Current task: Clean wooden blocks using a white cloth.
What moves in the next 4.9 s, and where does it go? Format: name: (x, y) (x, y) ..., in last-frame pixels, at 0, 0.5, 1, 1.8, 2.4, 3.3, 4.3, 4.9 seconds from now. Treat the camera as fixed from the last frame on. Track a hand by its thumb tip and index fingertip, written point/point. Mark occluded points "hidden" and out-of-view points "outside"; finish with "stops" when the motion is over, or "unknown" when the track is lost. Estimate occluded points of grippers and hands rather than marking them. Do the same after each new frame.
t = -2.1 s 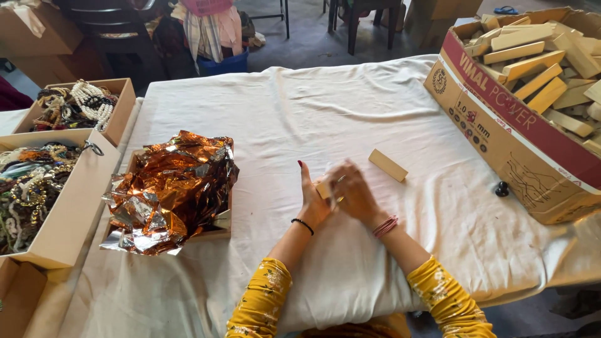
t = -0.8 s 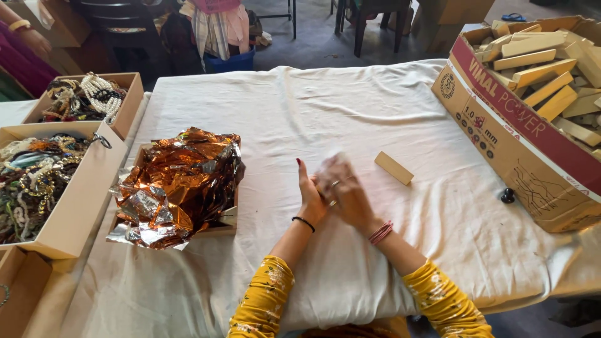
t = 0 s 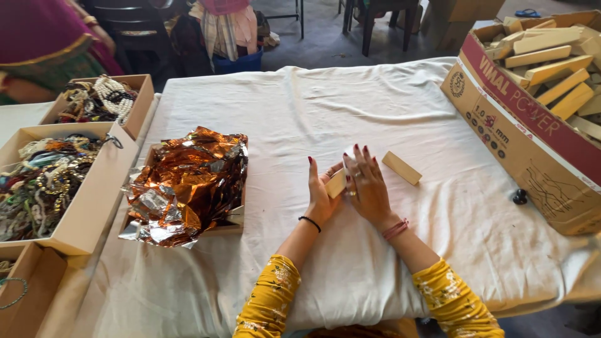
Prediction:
wooden block: (336, 183) (334, 181) (331, 181) (344, 180) (345, 182) (344, 176) (332, 175) (339, 160)
small white cloth: (350, 158) (350, 158) (340, 167) (364, 146) (359, 156) (360, 146) (337, 158) (331, 167)
left hand: (307, 159)/(343, 162) (306, 158)/(341, 164) (308, 155)/(344, 160) (337, 159)/(349, 177) (335, 159)/(351, 177) (334, 159)/(353, 170) (313, 159)/(341, 162) (309, 151)/(343, 162)
right hand: (345, 182)/(340, 158) (343, 181)/(336, 159) (340, 184)/(335, 161) (353, 171)/(349, 150) (354, 172)/(347, 158) (359, 174)/(352, 152) (346, 180)/(336, 162) (335, 187)/(327, 172)

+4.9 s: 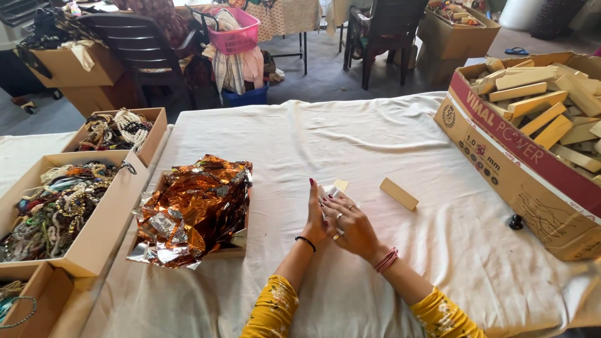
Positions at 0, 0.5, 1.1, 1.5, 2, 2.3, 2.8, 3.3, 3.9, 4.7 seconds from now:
wooden block: (339, 189) (339, 187) (337, 205) (338, 202) (339, 202) (346, 205) (358, 209) (348, 204) (335, 193) (329, 192)
small white cloth: (331, 196) (330, 195) (342, 182) (341, 182) (346, 181) (342, 173) (365, 191) (351, 188) (343, 207) (354, 194)
left hand: (310, 180)/(343, 191) (311, 182)/(335, 192) (322, 183)/(343, 195) (324, 180)/(343, 193) (327, 182)/(342, 191) (335, 184)/(347, 192) (360, 199)/(359, 199) (340, 190)/(342, 179) (326, 182)/(331, 178) (340, 186)/(336, 187)
right hand: (335, 215)/(327, 201) (340, 211)/(331, 198) (346, 201)/(338, 188) (347, 203)/(337, 187) (347, 198)/(340, 186) (349, 196)/(345, 180) (372, 183)/(367, 184) (354, 196)/(353, 185) (351, 198)/(347, 193) (371, 188)/(361, 183)

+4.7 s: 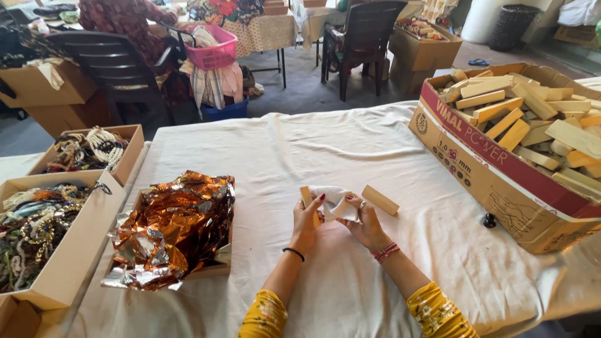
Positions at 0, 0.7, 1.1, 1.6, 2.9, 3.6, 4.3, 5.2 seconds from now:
wooden block: (310, 204) (303, 202) (302, 208) (305, 207) (328, 227) (321, 209) (328, 218) (336, 211)
small white cloth: (334, 204) (330, 215) (333, 213) (330, 205) (334, 215) (324, 221) (336, 213) (360, 197)
left hand: (320, 197)/(316, 198) (318, 195)/(312, 197) (319, 203)/(310, 202) (297, 196)/(306, 188) (325, 200)/(339, 200) (314, 196)/(327, 190) (324, 199)/(321, 192) (339, 213)/(326, 205)
right hand: (351, 197)/(340, 192) (344, 202)/(338, 199) (354, 202)/(350, 190) (339, 212)/(332, 209) (339, 206)/(341, 205) (328, 214)/(329, 212) (336, 214)/(331, 206) (360, 197)/(358, 196)

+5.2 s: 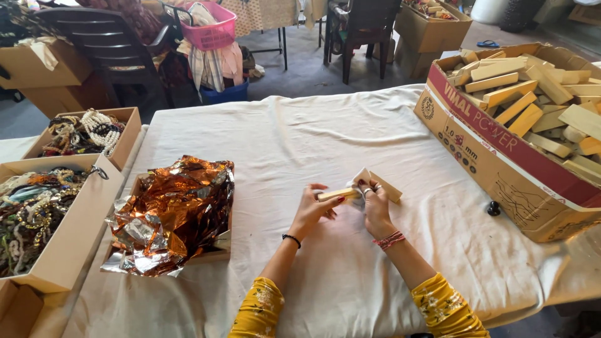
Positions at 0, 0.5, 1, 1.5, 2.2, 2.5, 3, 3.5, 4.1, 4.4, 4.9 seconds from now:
wooden block: (336, 195) (328, 184) (316, 182) (320, 186) (324, 185) (321, 193) (316, 209) (321, 209) (326, 208) (315, 191) (319, 197)
small white cloth: (361, 181) (314, 194) (313, 197) (312, 203) (312, 202) (318, 200) (325, 190) (318, 199) (316, 196) (324, 189) (324, 190)
left hand: (339, 197)/(326, 189) (299, 179)/(325, 187) (283, 182)/(318, 186) (284, 181)/(325, 186) (290, 178)/(324, 184) (292, 180)/(326, 181) (288, 180)/(328, 182) (285, 179)/(326, 179) (309, 181)/(335, 189) (301, 178)/(334, 190) (293, 176)/(337, 186)
right hand: (361, 181)/(359, 180) (322, 204)/(317, 197) (317, 212)/(308, 197) (316, 213)/(308, 198) (319, 208)/(313, 194) (323, 206)/(316, 193) (329, 204)/(325, 194) (326, 205)/(322, 185) (323, 209)/(322, 187) (328, 197)/(328, 188) (339, 198)/(328, 187)

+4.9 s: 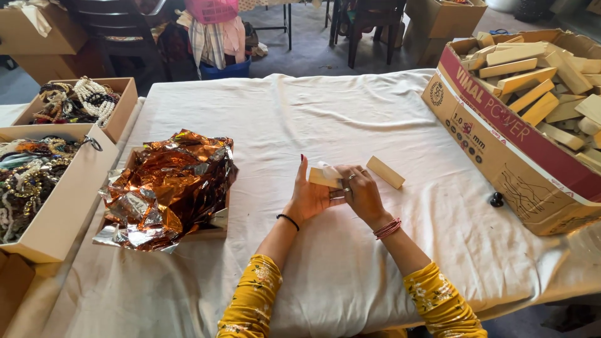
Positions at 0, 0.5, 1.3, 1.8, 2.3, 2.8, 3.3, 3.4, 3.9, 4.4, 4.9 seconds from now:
wooden block: (325, 178) (325, 172) (337, 168) (321, 181) (330, 169) (328, 170) (316, 186) (321, 185) (323, 171) (325, 158) (322, 165)
small white cloth: (331, 171) (310, 184) (328, 175) (334, 166) (309, 182) (303, 184) (325, 166) (332, 166) (327, 166) (305, 174) (305, 181)
left hand: (299, 155)/(344, 168) (283, 163)/(329, 161) (290, 158)/(335, 163) (288, 159)/(331, 163) (284, 159)/(330, 158) (282, 164)/(329, 164) (297, 162)/(326, 171) (313, 163)/(331, 174) (327, 176)/(333, 176) (315, 176)/(324, 174) (314, 166)/(321, 159)
right hand: (346, 180)/(335, 167) (323, 199)/(314, 183) (330, 189)/(330, 174) (336, 186)/(334, 173) (323, 196)/(321, 192) (314, 200)/(312, 189) (326, 185)/(324, 179) (339, 174)/(337, 164) (334, 181)/(333, 173) (313, 194)/(310, 179) (318, 197)/(315, 186)

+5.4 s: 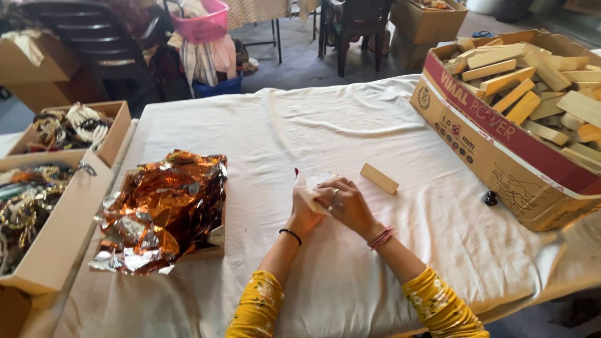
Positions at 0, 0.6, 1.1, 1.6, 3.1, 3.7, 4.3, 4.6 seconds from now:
wooden block: (317, 203) (313, 190) (314, 193) (314, 192) (332, 181) (327, 174) (318, 195) (318, 193)
small white cloth: (314, 189) (331, 175) (325, 179) (323, 179) (347, 159) (311, 180) (322, 177) (329, 169)
left hand: (291, 170)/(325, 178) (291, 167)/(323, 180) (294, 165)/(332, 174) (295, 165)/(332, 175) (325, 175)/(337, 177) (305, 170)/(327, 172) (291, 165)/(326, 175) (298, 166)/(324, 185)
right hand: (317, 200)/(315, 190) (333, 187)/(330, 179) (331, 194)/(326, 179) (334, 197)/(326, 178) (354, 169)/(353, 160) (327, 197)/(316, 183) (324, 195)/(318, 182) (331, 182)/(329, 168)

